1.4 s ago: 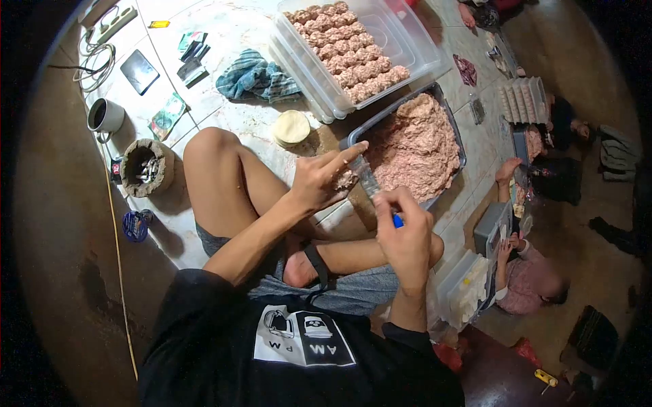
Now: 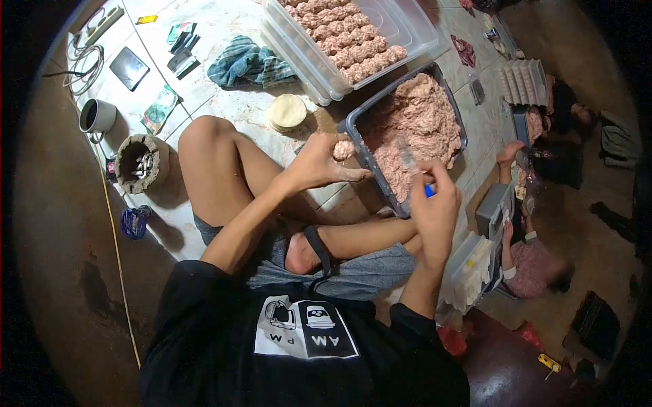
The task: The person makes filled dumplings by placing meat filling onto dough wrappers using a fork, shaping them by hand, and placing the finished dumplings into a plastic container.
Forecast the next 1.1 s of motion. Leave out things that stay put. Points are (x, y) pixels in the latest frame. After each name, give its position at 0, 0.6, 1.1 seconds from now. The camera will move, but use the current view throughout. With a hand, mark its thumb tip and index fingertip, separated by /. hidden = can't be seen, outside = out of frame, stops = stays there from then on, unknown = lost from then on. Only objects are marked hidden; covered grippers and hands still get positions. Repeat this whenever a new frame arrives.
fork with blue handle: (421, 178) (408, 187) (408, 187)
meat-filled dumpling: (343, 151) (348, 161) (313, 152)
left hand: (366, 175)/(360, 148) (319, 114)/(324, 115) (298, 121)/(297, 108)
right hand: (421, 170)/(421, 169) (340, 163)/(344, 138) (330, 169)/(337, 146)

